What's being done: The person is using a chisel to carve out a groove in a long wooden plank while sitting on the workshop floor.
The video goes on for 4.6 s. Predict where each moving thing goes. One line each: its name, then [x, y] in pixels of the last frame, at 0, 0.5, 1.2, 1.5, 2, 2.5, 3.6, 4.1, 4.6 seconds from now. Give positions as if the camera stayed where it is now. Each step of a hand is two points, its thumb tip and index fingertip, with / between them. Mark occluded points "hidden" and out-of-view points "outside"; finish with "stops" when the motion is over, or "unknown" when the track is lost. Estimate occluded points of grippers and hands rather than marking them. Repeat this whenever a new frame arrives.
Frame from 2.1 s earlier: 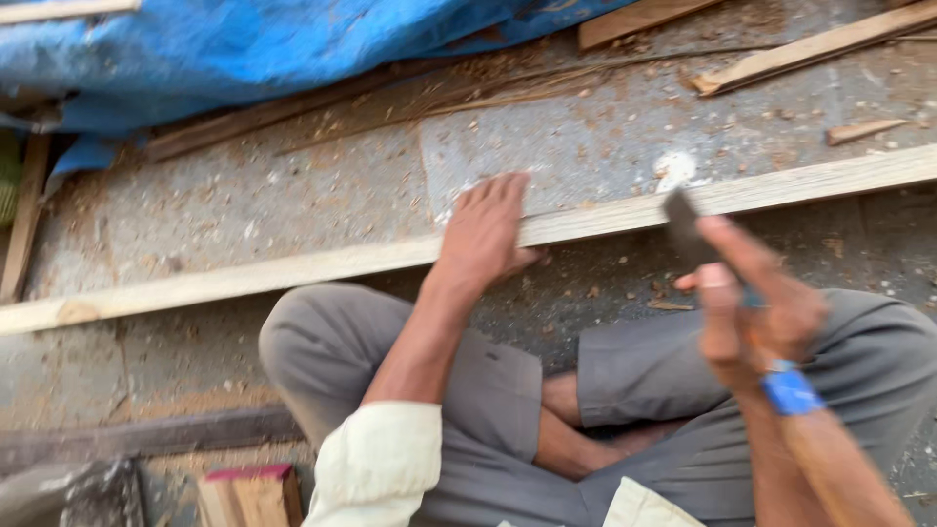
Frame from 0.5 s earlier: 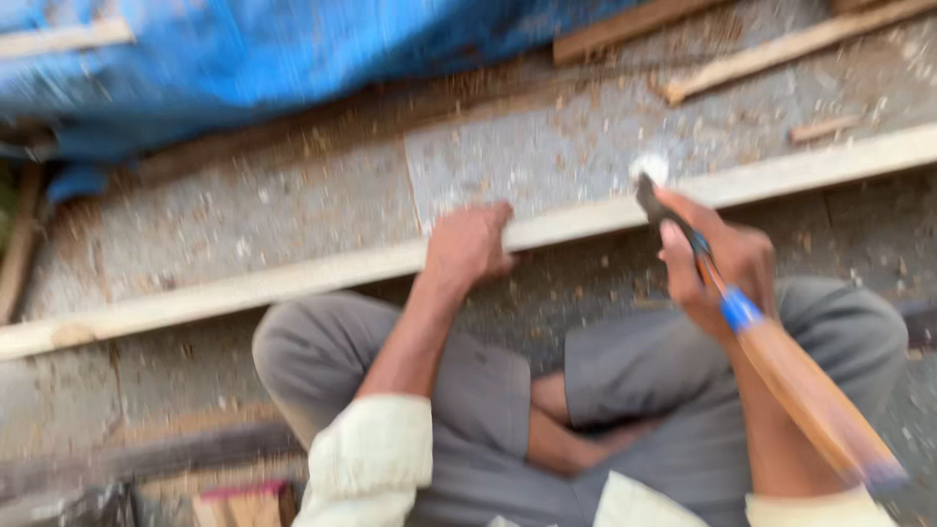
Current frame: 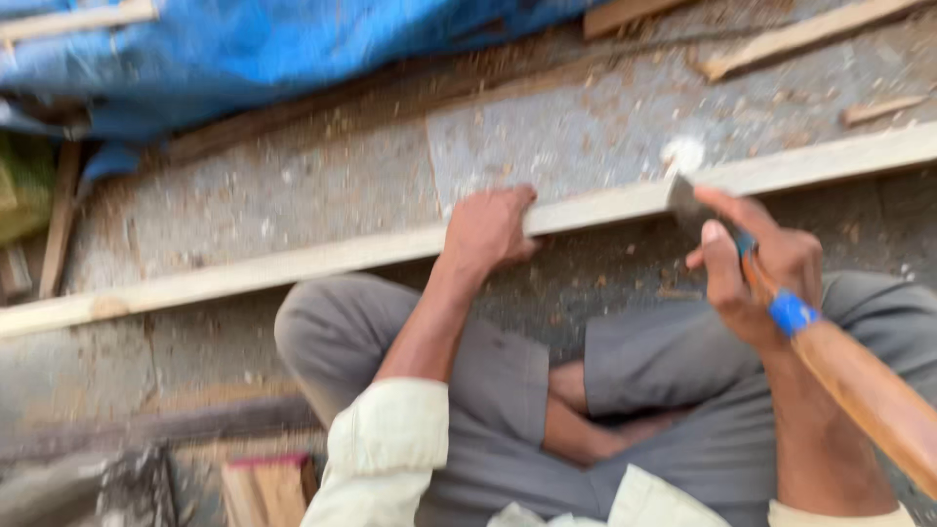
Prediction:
wooden-handled chisel with blue band: [792, 313] [772, 309] [825, 336] [825, 365] [828, 360] [818, 323] [853, 376] [850, 348] [834, 309]
right hand: [726, 230]/[718, 192] [710, 225]/[706, 186] [754, 212]/[751, 169] [753, 213]/[754, 167] [759, 229]/[757, 185] [764, 216]/[765, 173] [792, 229]/[791, 188] [788, 219]/[790, 180] [791, 205]/[800, 165]

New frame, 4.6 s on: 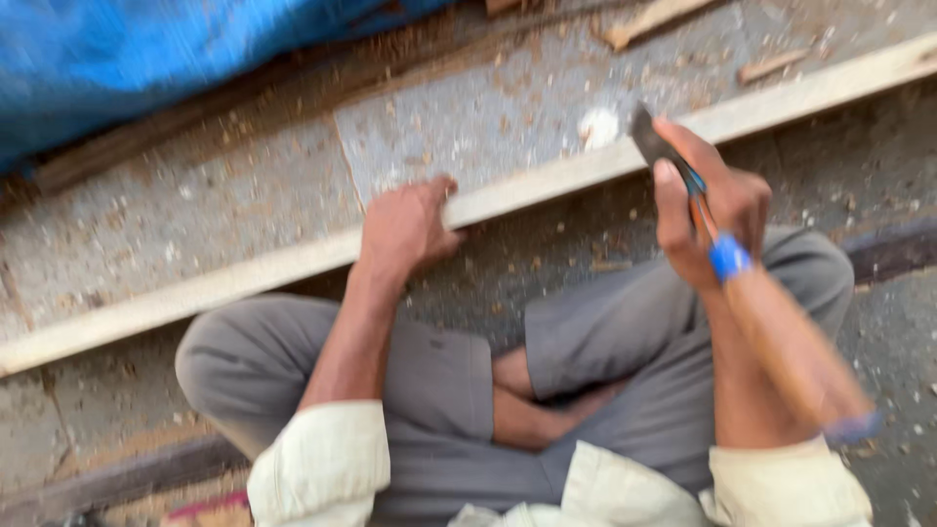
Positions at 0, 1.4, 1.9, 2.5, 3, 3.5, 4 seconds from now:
wooden-handled chisel with blue band: [731, 261] [767, 288] [764, 275] [731, 340] [704, 321] [699, 278] [694, 264]
long pale wooden plank: [471, 206] [475, 210] [468, 215] [413, 245] [406, 239] [400, 235] [398, 231]
left hand: [467, 230]/[448, 188] [459, 233]/[451, 186] [466, 240]/[463, 196] [389, 260]/[391, 221] [476, 231]/[468, 183] [471, 230]/[474, 187] [465, 232]/[480, 188]
right hand: [682, 167]/[685, 128] [705, 160]/[706, 122] [708, 167]/[707, 122] [636, 212]/[622, 169] [635, 208]/[626, 164] [644, 197]/[637, 151] [641, 188]/[635, 144]

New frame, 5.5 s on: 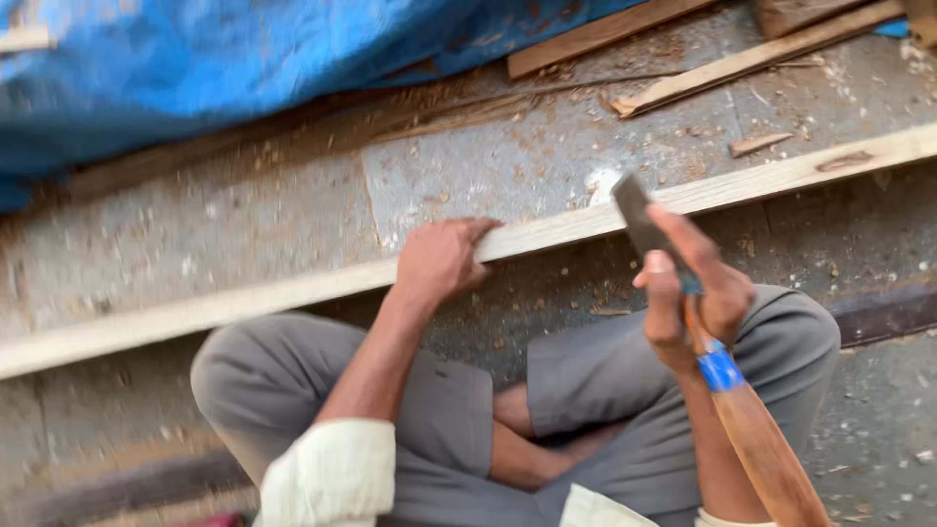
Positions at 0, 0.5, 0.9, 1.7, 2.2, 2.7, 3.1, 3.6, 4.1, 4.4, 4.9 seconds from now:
wooden-handled chisel with blue band: [719, 369] [734, 352] [736, 325] [735, 332] [754, 360] [746, 364] [725, 320] [736, 326] [732, 319] [742, 310] [753, 336]
right hand: [648, 236]/[643, 194] [676, 240]/[673, 204] [677, 247]/[673, 211] [676, 222]/[678, 185] [684, 219]/[685, 178] [687, 234]/[687, 195] [679, 243]/[678, 202] [680, 230]/[681, 199] [685, 224]/[688, 186] [691, 210]/[690, 170] [693, 200]/[693, 164]

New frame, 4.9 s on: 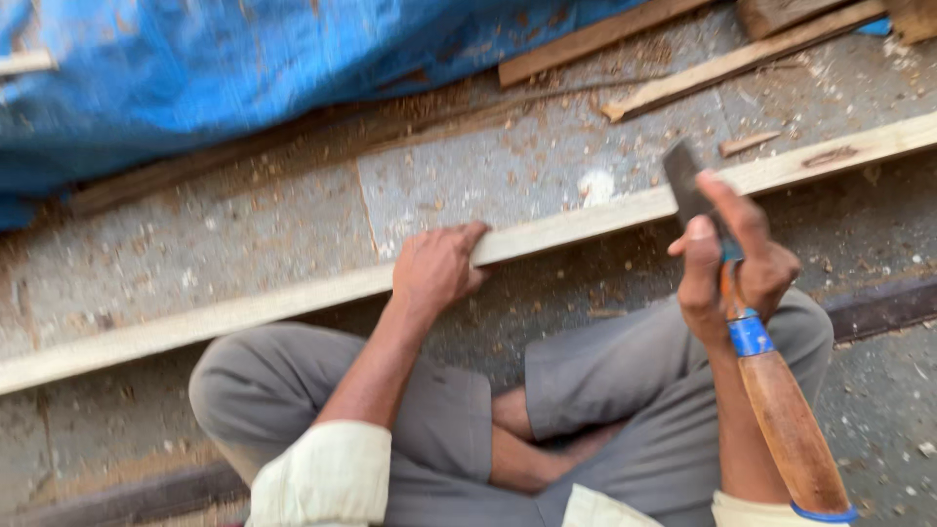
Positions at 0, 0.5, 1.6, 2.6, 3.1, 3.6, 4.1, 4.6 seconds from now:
wooden-handled chisel with blue band: [750, 337] [740, 308] [737, 306] [749, 287] [762, 329] [763, 315] [724, 303] [755, 295]
long pale wooden plank: [408, 269] [410, 257] stops
right hand: [687, 201]/[686, 165] [690, 208]/[691, 169] [688, 204]/[689, 166] [703, 209]/[706, 168] [708, 209]/[712, 169] [719, 206]/[723, 161] [687, 224]/[686, 186] [711, 200]/[705, 167]

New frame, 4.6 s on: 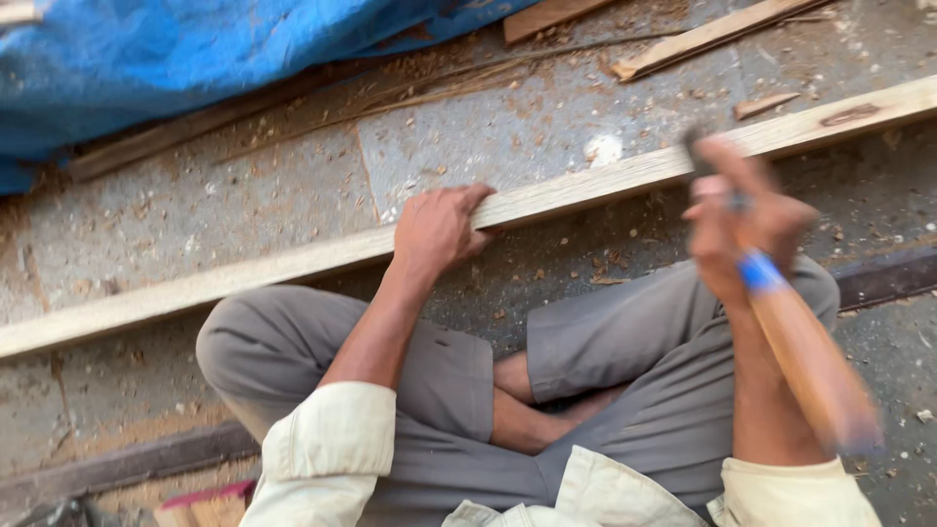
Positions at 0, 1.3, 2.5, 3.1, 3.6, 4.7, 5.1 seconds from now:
wooden-handled chisel with blue band: [760, 274] [777, 276] [781, 298] [773, 263] [770, 272] [793, 306] [790, 303]
right hand: [718, 176]/[712, 142] [737, 164]/[737, 123] [741, 177]/[743, 137] [735, 174]/[734, 134] [728, 170]/[730, 124] [740, 180]/[746, 138] [751, 188]/[760, 144]

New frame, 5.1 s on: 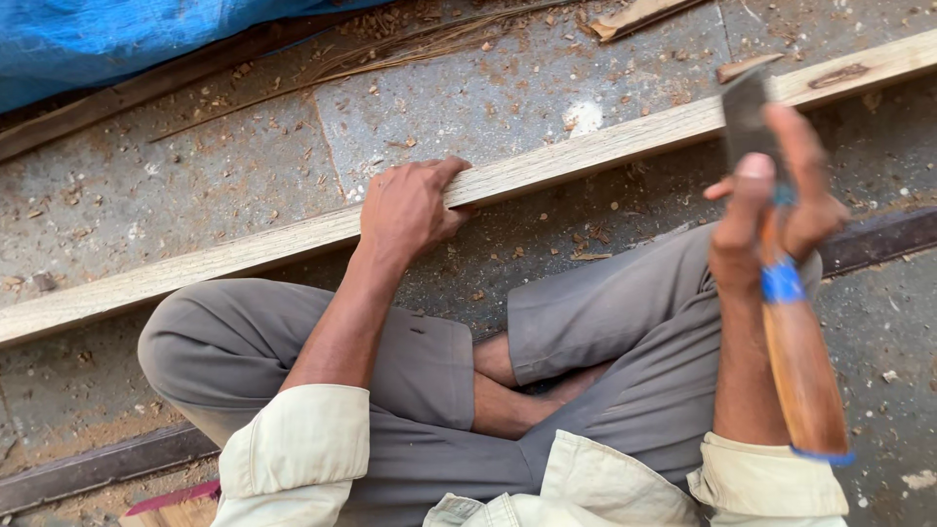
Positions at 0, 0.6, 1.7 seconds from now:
wooden-handled chisel with blue band: [780, 281] [782, 247] [756, 293]
right hand: [745, 162]/[756, 114] [748, 132]/[756, 81] [709, 155]/[714, 107]

